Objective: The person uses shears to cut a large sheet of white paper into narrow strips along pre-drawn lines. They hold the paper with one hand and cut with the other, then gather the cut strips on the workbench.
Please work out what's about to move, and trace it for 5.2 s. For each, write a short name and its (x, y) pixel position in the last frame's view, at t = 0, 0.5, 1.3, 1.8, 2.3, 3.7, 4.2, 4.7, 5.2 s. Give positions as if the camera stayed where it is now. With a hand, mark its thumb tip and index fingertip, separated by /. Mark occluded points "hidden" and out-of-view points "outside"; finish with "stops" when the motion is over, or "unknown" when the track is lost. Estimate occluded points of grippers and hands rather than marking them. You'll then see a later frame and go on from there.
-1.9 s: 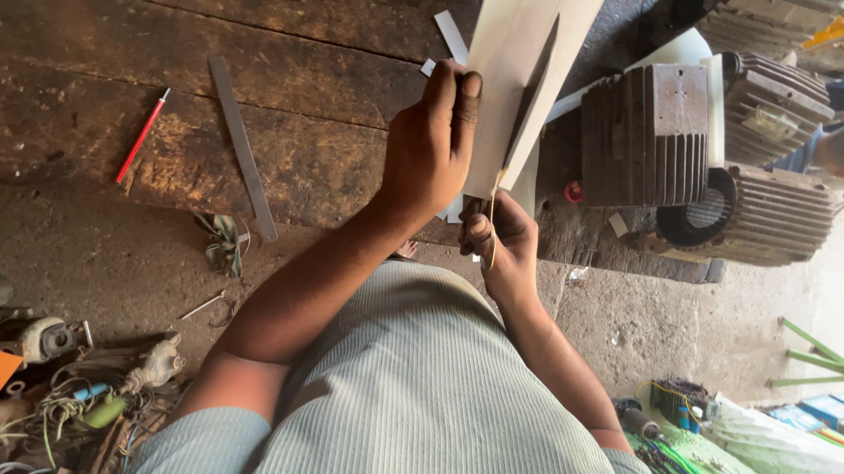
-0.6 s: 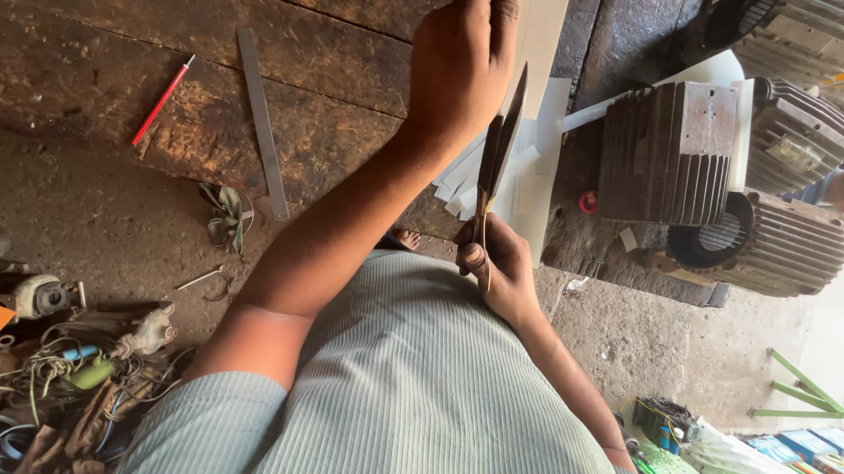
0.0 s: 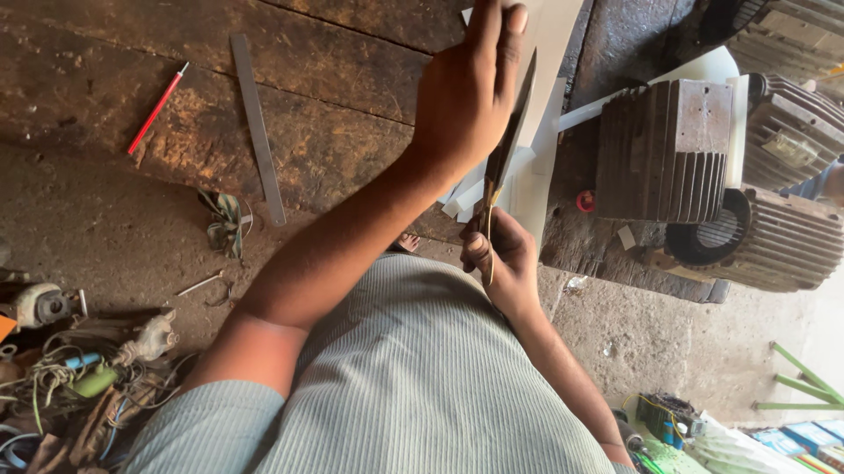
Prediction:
large brass-handled shears: (494, 184) (504, 173) (519, 164) (528, 160) (541, 159) (649, 200) (645, 267) (576, 219) (423, 163)
narrow white paper sheet with drawn lines: (545, 59) (541, 72) (555, 80) (563, 83) (562, 93) hidden hidden hidden hidden
wide curled white paper sheet: (537, 178) (537, 178) (537, 178) (537, 178) (537, 178) (537, 178) (600, 192) (502, 157) (336, 116)
left hand: (516, 24)/outside (519, 55)/(514, 61) (522, 89)/(514, 93) (526, 102)/(515, 109) (519, 123)/(508, 131) (537, 171)/(529, 106) (537, 169)/(529, 109) (461, 140)/(473, 134) (331, 149)/(315, 131)
right hand: (470, 238)/(468, 234) (473, 227)/(470, 224) (474, 217)/(472, 218) (482, 212)/(476, 215) (501, 201)/(489, 207) (627, 233)/(633, 238) (604, 295)/(614, 298) (525, 260)/(531, 249) (417, 206)/(433, 203)

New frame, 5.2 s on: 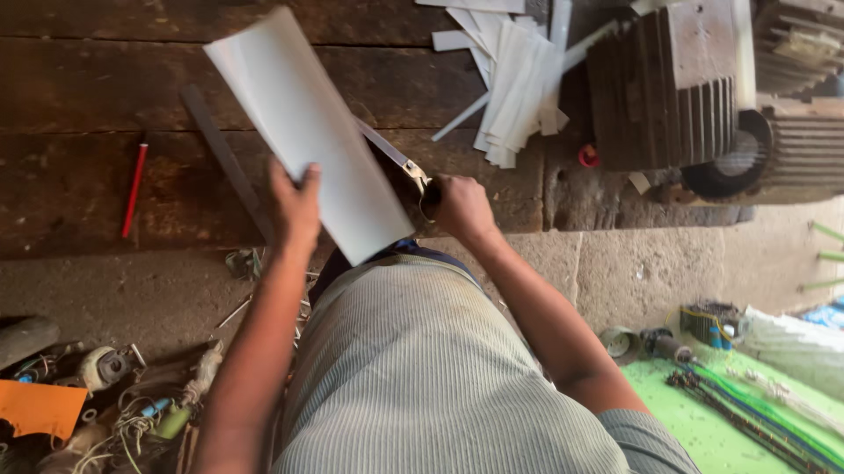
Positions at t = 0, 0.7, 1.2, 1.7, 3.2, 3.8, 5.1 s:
wide curled white paper sheet: (310, 136) (161, 149) stops
pile of white paper strips: (514, 82) (471, 80) (466, 85) (471, 100) (509, 176) (523, 150) (523, 150)
finned metal motor housing: (666, 86) (666, 86) (666, 86) (666, 86) (666, 86) (656, 91) outside
left hand: (315, 169)/(294, 153) (149, 187)/(93, 162) (306, 99)/(287, 63) (468, 91)/(463, 42) (503, 145)/(501, 101) (690, 20)/(645, 15) outside
right hand: (417, 201)/(432, 194) (460, 151)/(480, 118) (497, 112)/(535, 85) (508, 37)/outside (508, 5)/outside (691, 168)/(654, 140) outside

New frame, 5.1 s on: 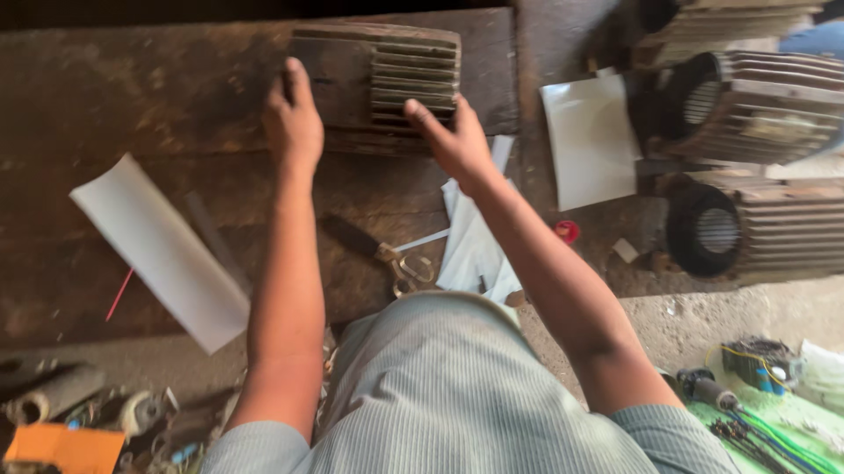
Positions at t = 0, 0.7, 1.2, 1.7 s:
large brass-handled shears: (384, 252) (394, 250) (463, 204) (545, 170)
finned metal motor housing: (376, 86) (247, 200) (299, 204) (311, 217)
left hand: (293, 60)/(304, 73) (177, 132)/(174, 117) (254, 110)/(233, 104) (243, 146)/(212, 129)
right hand: (411, 107)/(421, 94) (408, 273)/(388, 243) (477, 225)/(458, 193) (546, 193)/(551, 159)

